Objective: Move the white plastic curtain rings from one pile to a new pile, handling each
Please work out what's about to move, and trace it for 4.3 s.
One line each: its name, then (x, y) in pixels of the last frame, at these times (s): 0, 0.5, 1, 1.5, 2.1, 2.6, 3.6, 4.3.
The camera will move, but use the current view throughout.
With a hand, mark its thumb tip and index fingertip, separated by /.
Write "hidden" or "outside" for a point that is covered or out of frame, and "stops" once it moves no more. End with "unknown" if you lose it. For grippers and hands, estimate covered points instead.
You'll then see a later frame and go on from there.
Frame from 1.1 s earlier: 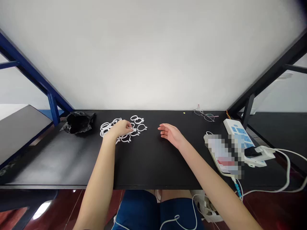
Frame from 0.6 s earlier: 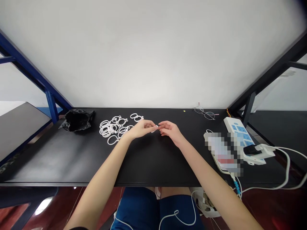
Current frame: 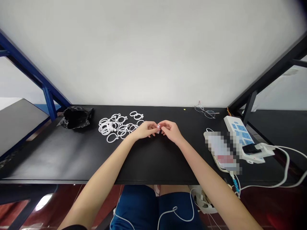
left hand: (161, 129)/(159, 131) (161, 128)/(159, 128) (163, 129)/(162, 125) stops

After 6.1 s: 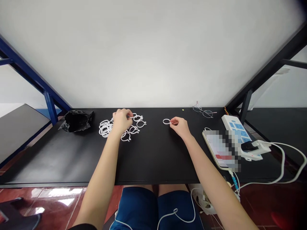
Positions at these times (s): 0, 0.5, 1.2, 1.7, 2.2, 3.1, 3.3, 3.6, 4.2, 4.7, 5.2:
left hand: (128, 119)/(133, 118) (131, 127)/(133, 126) (161, 125)/(159, 126) (163, 126)/(164, 130) (163, 127)/(162, 126) (165, 132)/(165, 131) (164, 133)/(165, 132) (163, 130)/(164, 130) stops
right hand: (171, 124)/(170, 123) (170, 120)/(171, 116) (159, 133)/(156, 124) (162, 123)/(162, 123) (161, 123)/(161, 122) (160, 125)/(161, 126) (159, 126)/(161, 126) (161, 122)/(160, 125) (160, 124)/(158, 125) stops

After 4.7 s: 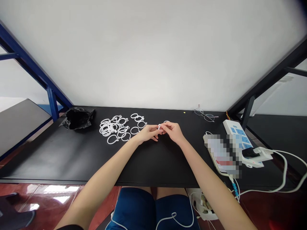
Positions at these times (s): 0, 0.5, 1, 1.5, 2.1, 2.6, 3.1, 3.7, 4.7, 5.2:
white plastic curtain ring: (159, 127) (159, 127) (161, 128) (161, 129) (160, 129) (160, 128) (156, 127) (156, 131) stops
left hand: (163, 131)/(164, 132) (163, 131)/(164, 133) (164, 132)/(165, 133) (164, 133)/(165, 134) (164, 132)/(165, 133) (163, 132)/(165, 128) (158, 131)/(160, 124) (161, 134)/(159, 130) (159, 132)/(159, 136) (158, 120)/(157, 134)
right hand: (161, 125)/(159, 127) (161, 125)/(159, 128) (161, 126)/(161, 129) (161, 126)/(161, 129) (160, 128)/(160, 129) (160, 127)/(160, 127) (160, 129)/(160, 128) (160, 130)/(158, 129) (160, 136)/(161, 134) (159, 132)/(158, 129)

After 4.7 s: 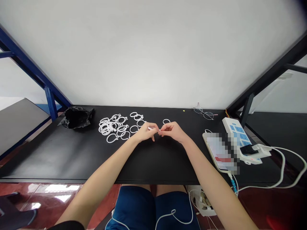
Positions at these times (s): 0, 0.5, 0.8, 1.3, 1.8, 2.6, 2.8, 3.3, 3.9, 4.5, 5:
white plastic curtain ring: (153, 129) (155, 128) (153, 128) (153, 128) (153, 127) (157, 129) (156, 127) (170, 119) (168, 121) stops
left hand: (158, 130)/(158, 134) (157, 118)/(156, 133) (158, 120)/(156, 128) (158, 120)/(155, 128) (157, 120)/(155, 128) (157, 121)/(157, 126) (156, 119)/(156, 124) (155, 120)/(154, 122) (156, 122)/(156, 123) (157, 122)/(156, 124) (138, 118)/(141, 117)
right hand: (159, 134)/(160, 133) (158, 130)/(157, 127) (158, 129)/(157, 127) (158, 128)/(158, 127) (158, 128)/(159, 124) (159, 126)/(160, 124) (159, 126)/(160, 124) (173, 116)/(173, 116) (169, 117)/(170, 118) (169, 121)/(170, 120) (172, 120)/(172, 120)

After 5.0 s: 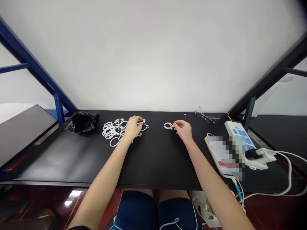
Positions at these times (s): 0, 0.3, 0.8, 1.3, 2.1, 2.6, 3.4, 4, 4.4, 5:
white plastic curtain ring: (141, 122) (141, 122) (141, 123) (160, 130) (160, 131) (160, 132) (159, 132) (158, 131) (158, 132) (163, 133)
left hand: (140, 122)/(142, 121) (141, 126)/(143, 124) (143, 123)/(141, 126) (161, 128)/(159, 129) (161, 129)/(163, 127) (161, 129)/(161, 129) (160, 128)/(162, 128) (160, 128)/(161, 128) (160, 128)/(161, 128) (142, 123)/(140, 121)
right hand: (174, 124)/(174, 124) (174, 123)/(174, 124) (174, 122)/(173, 124) (164, 126)/(163, 125) (162, 129)/(160, 128) (161, 129)/(162, 128) (162, 129)/(162, 127) (162, 128)/(162, 127) (161, 129)/(161, 127) (164, 129)/(166, 129)

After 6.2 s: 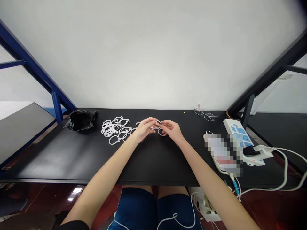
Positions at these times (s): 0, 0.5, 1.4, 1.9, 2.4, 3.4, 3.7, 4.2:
white plastic curtain ring: (139, 125) (139, 125) (139, 125) (139, 125) (139, 125) (146, 126) stops
left hand: (156, 121)/(157, 121) (160, 125)/(161, 122) (163, 131)/(163, 124) (162, 130)/(162, 123) (162, 131)/(163, 124) (151, 127)/(150, 122) (151, 129)/(150, 126) (149, 130)/(149, 124)
right hand: (160, 125)/(160, 124) (160, 126)/(162, 129) (163, 123)/(163, 125) (160, 127)/(160, 127) (160, 127)/(161, 128) (166, 124)/(166, 125) (165, 126)/(165, 126) (167, 123)/(166, 124)

